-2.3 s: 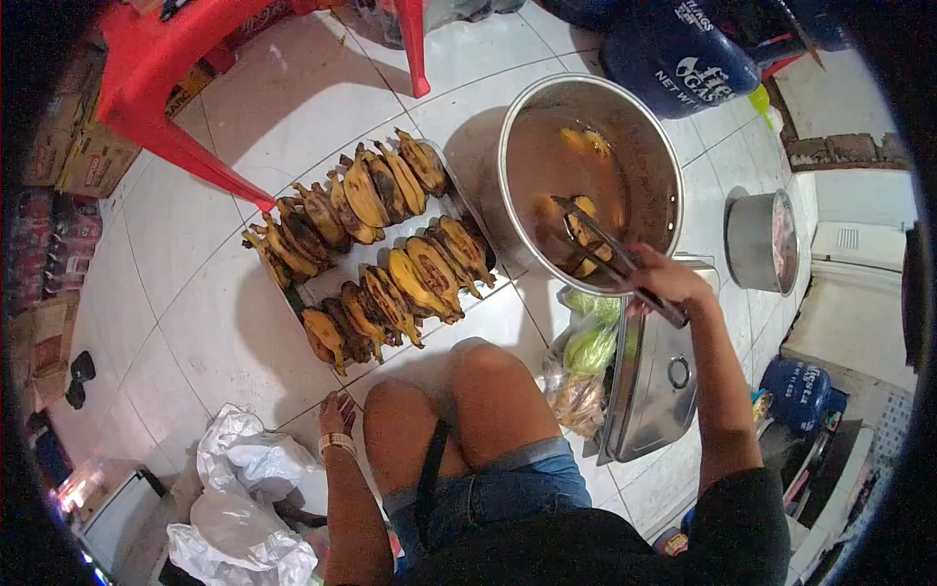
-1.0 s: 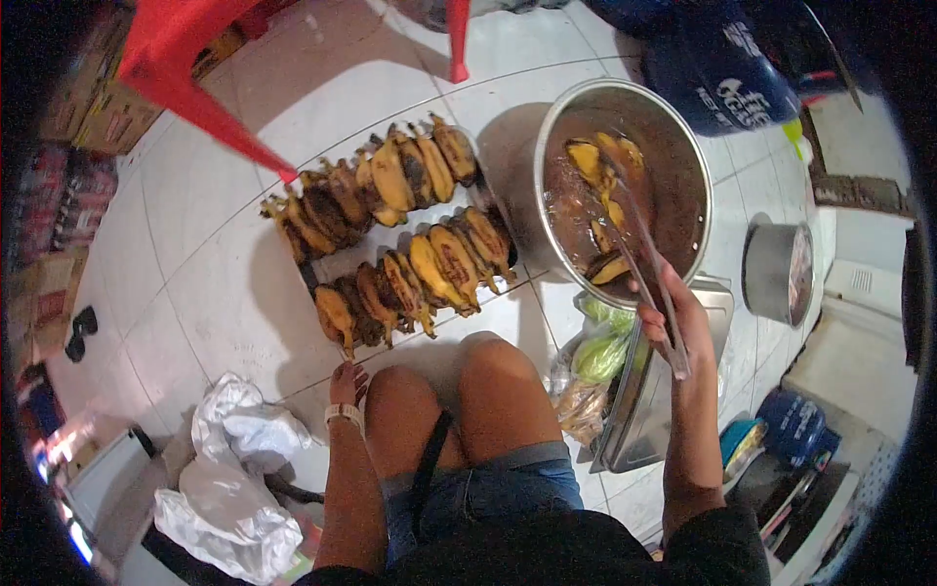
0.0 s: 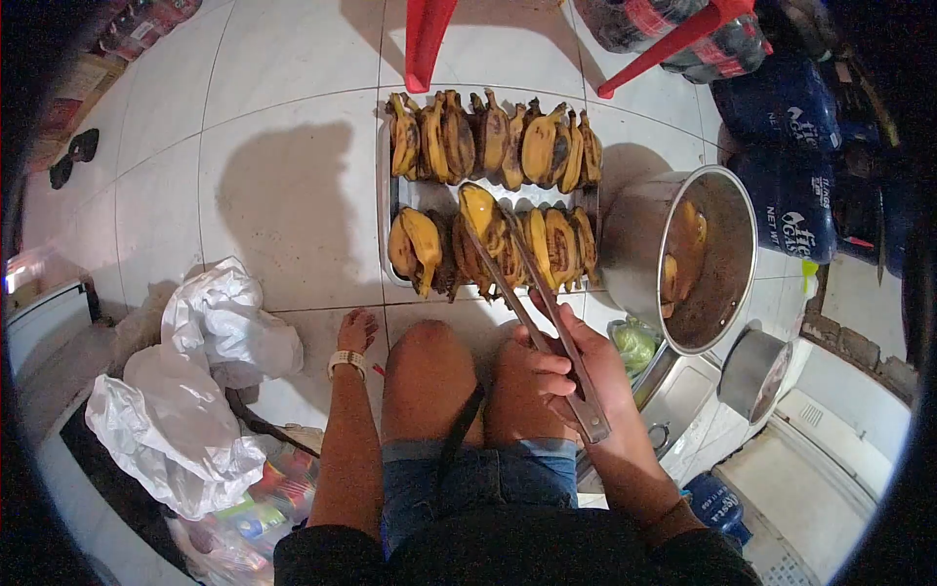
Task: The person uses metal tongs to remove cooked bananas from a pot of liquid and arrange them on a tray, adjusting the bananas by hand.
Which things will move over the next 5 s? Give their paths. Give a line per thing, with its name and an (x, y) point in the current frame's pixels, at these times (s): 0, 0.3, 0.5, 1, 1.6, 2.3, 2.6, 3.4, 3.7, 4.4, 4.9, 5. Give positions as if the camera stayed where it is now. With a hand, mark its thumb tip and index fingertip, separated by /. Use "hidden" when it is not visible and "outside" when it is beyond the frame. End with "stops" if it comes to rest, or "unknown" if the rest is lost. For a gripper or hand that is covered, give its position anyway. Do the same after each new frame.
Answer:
metal tongs: (539, 319) (534, 317) (525, 314) (520, 314) (592, 327) (723, 314) (715, 279) (705, 266) (712, 276) (709, 302) (710, 334) (703, 337)
cooked yellow banana: (477, 212) (480, 223) (479, 225) (475, 233) stops
left hand: (363, 310)/(364, 309) (360, 312)/(361, 310) (364, 309)/(366, 307) (364, 312)/(367, 310) (368, 310)/(369, 308) (396, 288)/(389, 278) (400, 292)/(398, 289) (413, 290)/(410, 288) (401, 291)/(399, 289) (406, 291)/(403, 288) (414, 294)/(410, 294) (403, 301)/(404, 301)
right hand: (571, 303)/(538, 299) (559, 297)/(531, 293) (548, 300)/(522, 296) (538, 300)/(511, 296) (607, 384)/(595, 350) (730, 334)/(724, 323) (718, 293)/(709, 283) (715, 258)/(701, 264) (723, 276)/(713, 279) (719, 312)/(704, 310) (716, 382)/(700, 361) (707, 396)/(692, 368)

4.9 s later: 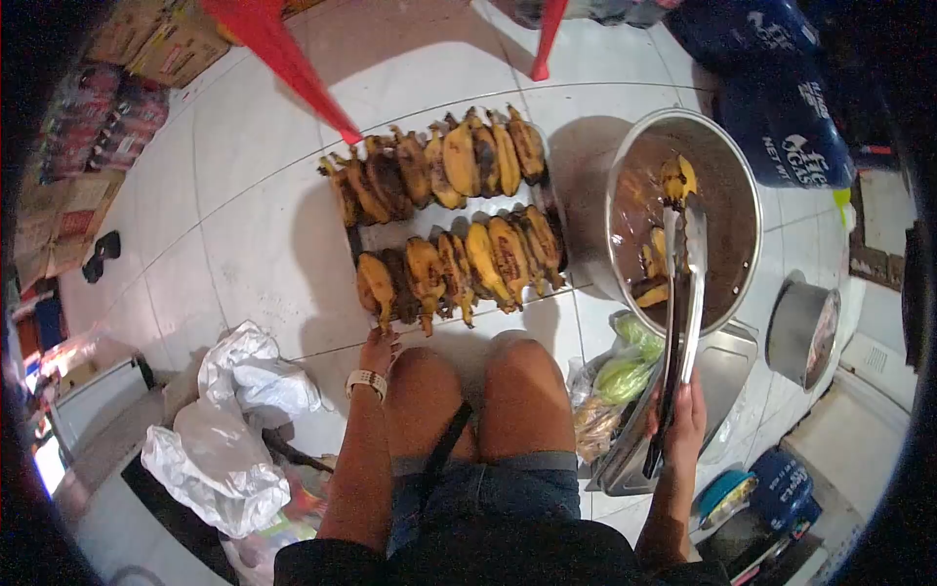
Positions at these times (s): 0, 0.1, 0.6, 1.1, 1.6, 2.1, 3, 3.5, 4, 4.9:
metal tongs: (679, 322) (662, 330) (433, 357) (446, 337) (507, 304) (495, 342) (681, 256) (665, 215) (690, 248) (703, 281)
cooked yellow banana: (679, 179) (649, 172) (342, 265) (358, 274) (393, 266) (400, 270) stops
left hand: (389, 327)/(390, 328) (379, 336)/(384, 335) (301, 195)/(324, 199) (340, 228)/(339, 219) (387, 297)/(380, 286) (362, 323)/(353, 317) (354, 318)/(352, 312) (365, 314)/(363, 309) (362, 322)/(359, 316) (369, 327)/(369, 320)
right hand: (689, 384)/(675, 356) (668, 407)/(657, 368) (495, 417)/(485, 382) (498, 391)/(489, 361) (547, 368)/(551, 346) (523, 396)/(529, 376) (685, 263)/(677, 251) (674, 209)/(663, 218) (697, 258)/(688, 248) (729, 303)/(705, 287)

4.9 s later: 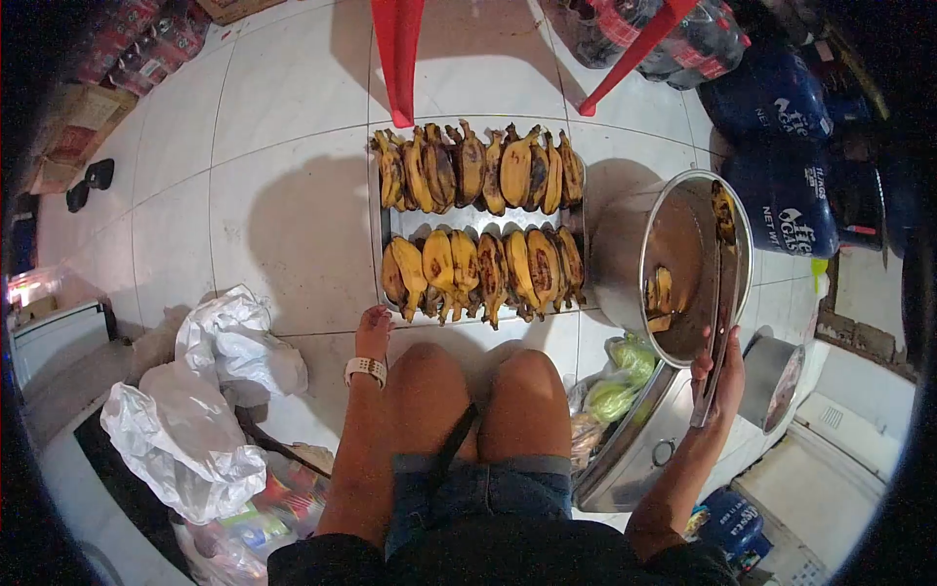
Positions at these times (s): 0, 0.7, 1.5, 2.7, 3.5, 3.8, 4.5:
metal tongs: (722, 311) (676, 281) (626, 216) (566, 352) (547, 235) (521, 207) (711, 260)
cooked banana with dark patches: (723, 214) (657, 171) (594, 172) (543, 243) (518, 176) (502, 168) (495, 172)
left hand: (386, 314)/(384, 307) (378, 321)/(377, 318) (374, 324)/(374, 321) (379, 330)/(379, 327) (367, 335)/(368, 332) (370, 333)/(372, 330) (384, 306)/(382, 300)
right hand: (741, 329)/(721, 316) (693, 308)/(681, 291) (661, 256)/(660, 236) (595, 369)/(572, 365) (582, 288)/(586, 265) (548, 252)/(560, 239) (694, 324)/(704, 307)

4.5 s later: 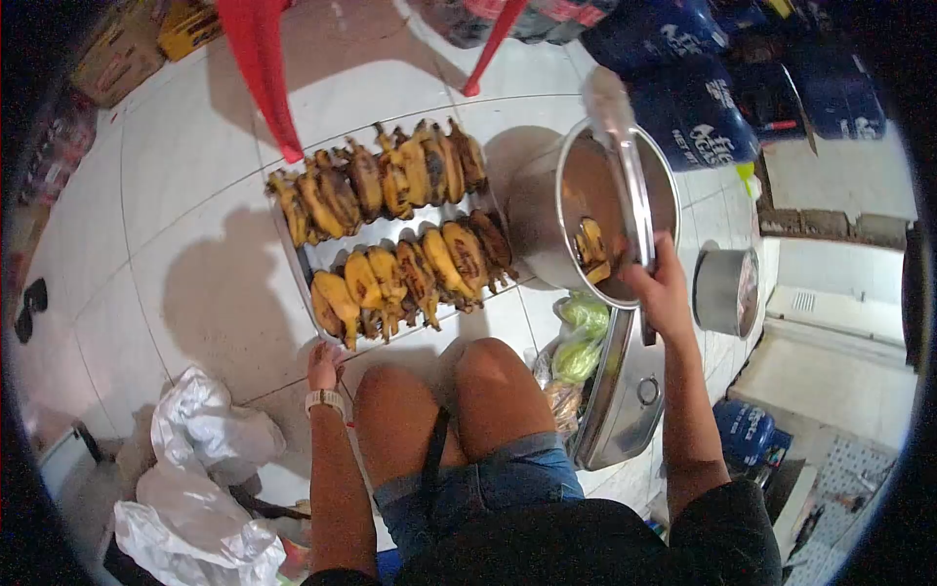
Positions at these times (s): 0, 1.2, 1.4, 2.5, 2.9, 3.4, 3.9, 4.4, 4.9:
metal tongs: (628, 198) (601, 208) (614, 210) (527, 252) (515, 191) (518, 179) (635, 254) (646, 283) (675, 300)
cooked yellow banana: hidden (573, 166) (582, 154) (483, 186) (471, 162) (461, 156) stops
left hand: (327, 342)/(325, 337) (364, 339)/(362, 338) (356, 340)/(356, 337) (335, 369)/(336, 366) (326, 372)/(327, 369) (329, 368)/(331, 364) (336, 357)/(337, 355) (340, 363)/(338, 364) (353, 341)/(349, 339)
right hand: (629, 265)/(635, 245) (608, 213)/(600, 214) (624, 225)/(621, 221) (563, 281)/(560, 266) (549, 213)/(544, 197) (547, 201)/(547, 186) (653, 305)/(649, 287) (656, 302)/(647, 285) (683, 311)/(677, 301)

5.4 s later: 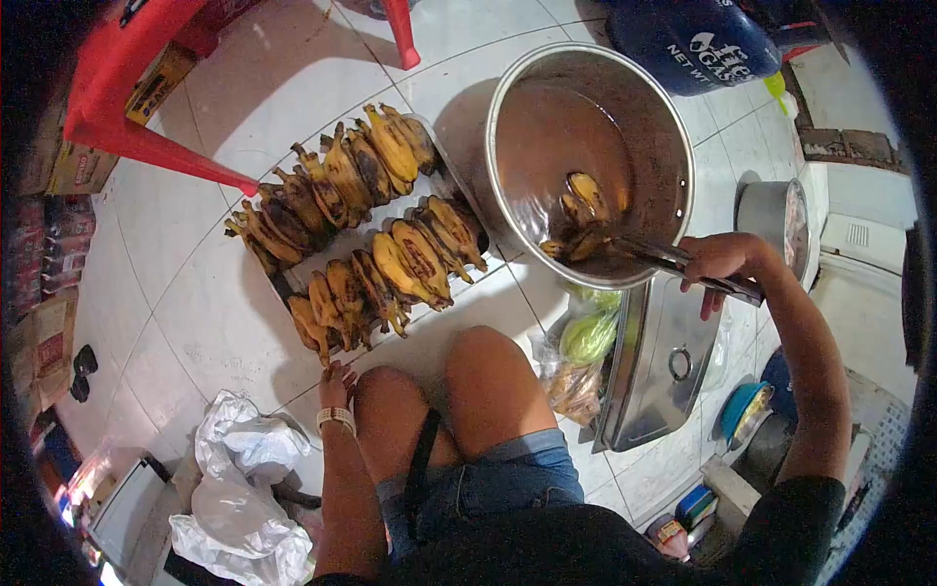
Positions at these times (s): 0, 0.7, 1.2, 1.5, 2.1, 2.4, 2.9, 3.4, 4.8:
metal tongs: (678, 264) (639, 246) (641, 249) (468, 347) (354, 391) (344, 369) (355, 362) (349, 349) (366, 324)
cooked yellow banana: (346, 287) (346, 287) (346, 287) (346, 287) (346, 287) (346, 287) (346, 287) (346, 287) (318, 270)
cooked yellow banana: (324, 300) (324, 300) (324, 300) (324, 300) (324, 300) (324, 300) (324, 300) (324, 300) (280, 290)
cooked banana with brown patches: (587, 243) (587, 227) (596, 141) (405, 248) (331, 301) (320, 284) (323, 275) (324, 272) (335, 256)
left hand: (337, 365)/(338, 360) (335, 365)/(335, 362) (327, 358)/(330, 355) (328, 361)/(329, 356) (327, 375)/(330, 371) (325, 380)/(328, 376) (321, 383)/(324, 379) (274, 327)/(271, 315) (326, 305)/(320, 283)
right hand: (686, 284)/(679, 265) (638, 241)/(638, 251) (658, 308)/(662, 275) (498, 387)/(496, 350) (373, 373)/(346, 384) (359, 356)/(341, 373) (372, 355)/(357, 370) (361, 335)/(343, 350) (393, 320)/(376, 335)

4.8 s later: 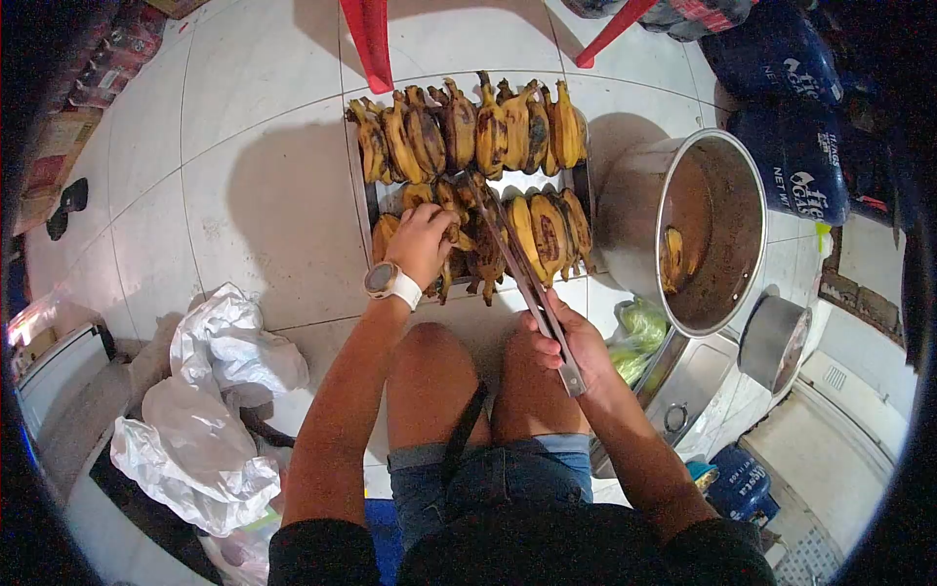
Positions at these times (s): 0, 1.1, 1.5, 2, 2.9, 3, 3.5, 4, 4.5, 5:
metal tongs: (524, 281) (555, 365) (554, 377) (559, 366) (542, 377) (542, 377) (527, 346) (503, 357) (527, 373) (527, 356)
cooked yellow banana: (449, 202) (461, 264) stops
cooked yellow banana: (420, 202) (442, 261) stops
cooked banana with brown patches: (473, 198) (480, 234) (478, 235) (478, 234) (473, 242) (475, 242) (479, 242) (476, 255) (474, 247) (474, 247)
left hand: (446, 242)/(453, 216) (454, 330)/(459, 303) (438, 240)/(430, 222) (441, 183)/(437, 194) (476, 201)/(453, 191) (484, 205)/(455, 187) (482, 212)/(453, 210) (493, 209)/(457, 203) (474, 198)/(442, 195) (467, 197)/(441, 192)
right hand: (559, 289)/(529, 296) (594, 383)/(569, 407) (587, 393)/(561, 403) (596, 387)/(567, 396) (576, 410)/(558, 426) (579, 411)/(560, 428) (550, 426)/(560, 386) (539, 426)/(535, 383) (566, 443)/(566, 410) (559, 410)/(558, 377)

